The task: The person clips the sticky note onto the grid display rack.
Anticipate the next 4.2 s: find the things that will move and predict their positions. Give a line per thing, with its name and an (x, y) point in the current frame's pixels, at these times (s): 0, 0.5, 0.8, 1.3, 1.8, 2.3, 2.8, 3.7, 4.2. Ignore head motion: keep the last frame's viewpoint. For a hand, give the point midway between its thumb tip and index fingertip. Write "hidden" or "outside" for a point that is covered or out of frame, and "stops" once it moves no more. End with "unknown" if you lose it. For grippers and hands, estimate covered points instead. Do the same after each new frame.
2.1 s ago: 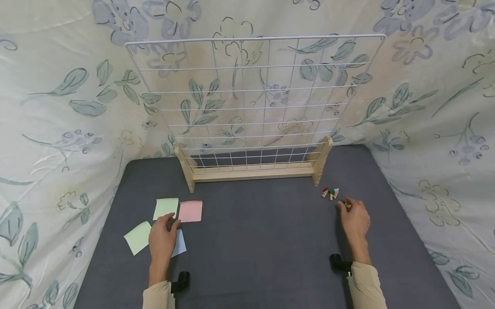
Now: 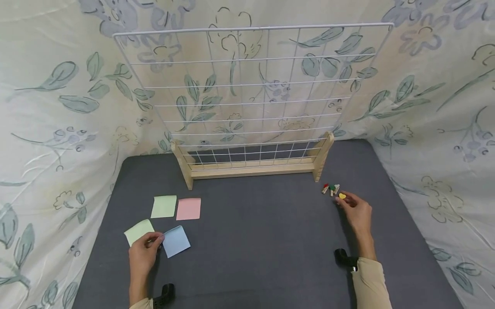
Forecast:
blue sticky note: (176, 241) (185, 235) (190, 230) (194, 221) (195, 211) (197, 200) (196, 188) (192, 162) (187, 150)
yellow-topped wooden clip: (340, 196) (329, 198) (324, 197) (312, 190) (295, 182) (282, 171) (272, 160) (257, 139) (243, 130)
left hand: (162, 237) (173, 230) (179, 224) (183, 213) (185, 203) (186, 190) (185, 177) (180, 151) (175, 137)
right hand: (342, 196) (331, 196) (326, 193) (312, 189) (296, 180) (281, 168) (272, 157) (257, 137) (243, 126)

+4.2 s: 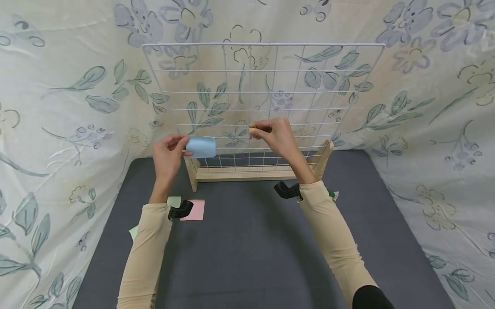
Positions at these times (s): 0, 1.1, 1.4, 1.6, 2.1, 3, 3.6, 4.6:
blue sticky note: (201, 147) (194, 105) (191, 94) (188, 84) (187, 73) (189, 64) (189, 64) (185, 68)
yellow-topped wooden clip: (251, 132) (233, 84) (229, 74) (221, 59) (195, 34) (184, 37) (183, 37) (180, 39)
left hand: (188, 137) (178, 92) (172, 79) (169, 68) (169, 56) (171, 48) (170, 47) (171, 73)
right hand: (250, 129) (232, 82) (226, 69) (219, 54) (192, 29) (180, 30) (184, 29) (247, 78)

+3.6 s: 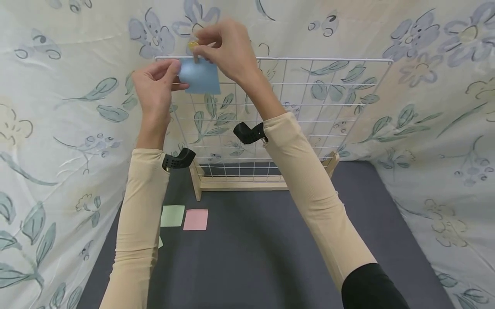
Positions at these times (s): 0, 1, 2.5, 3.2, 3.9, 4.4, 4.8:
left hand: (181, 59) (181, 84) (187, 178) (186, 201) (188, 213) (187, 211) (190, 214)
right hand: (197, 43) (256, 90) (303, 164) (318, 187) (348, 203) stops

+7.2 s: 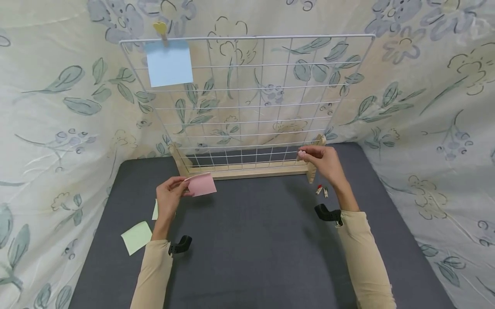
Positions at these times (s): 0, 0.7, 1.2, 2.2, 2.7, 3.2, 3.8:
pink sticky note: (201, 185) (207, 171) (209, 165) (216, 141) (222, 129) (221, 110) (222, 91)
white-topped wooden clip: (301, 155) (290, 141) (280, 136) (269, 109) (262, 93) (266, 76) (268, 47)
left hand: (189, 181) (194, 166) (197, 159) (203, 132) (208, 119) (207, 100) (206, 80)
right hand: (302, 153) (291, 138) (281, 133) (268, 105) (262, 89) (266, 70) (269, 41)

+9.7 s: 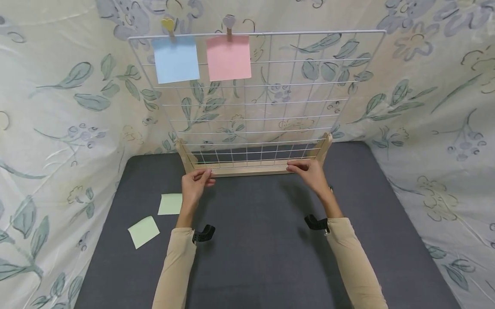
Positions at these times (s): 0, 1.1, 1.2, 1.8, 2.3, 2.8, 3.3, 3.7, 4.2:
green sticky note: (144, 232) (144, 232) (144, 232) (144, 232) (144, 232) (146, 230) (146, 233) (151, 220) (158, 213)
left hand: (212, 170) (187, 198) (182, 200) (145, 215) (129, 224) (132, 227) (131, 229) (138, 224) (145, 217)
right hand: (291, 165) (326, 187) (330, 188) (340, 185) (336, 185) (333, 186) stops

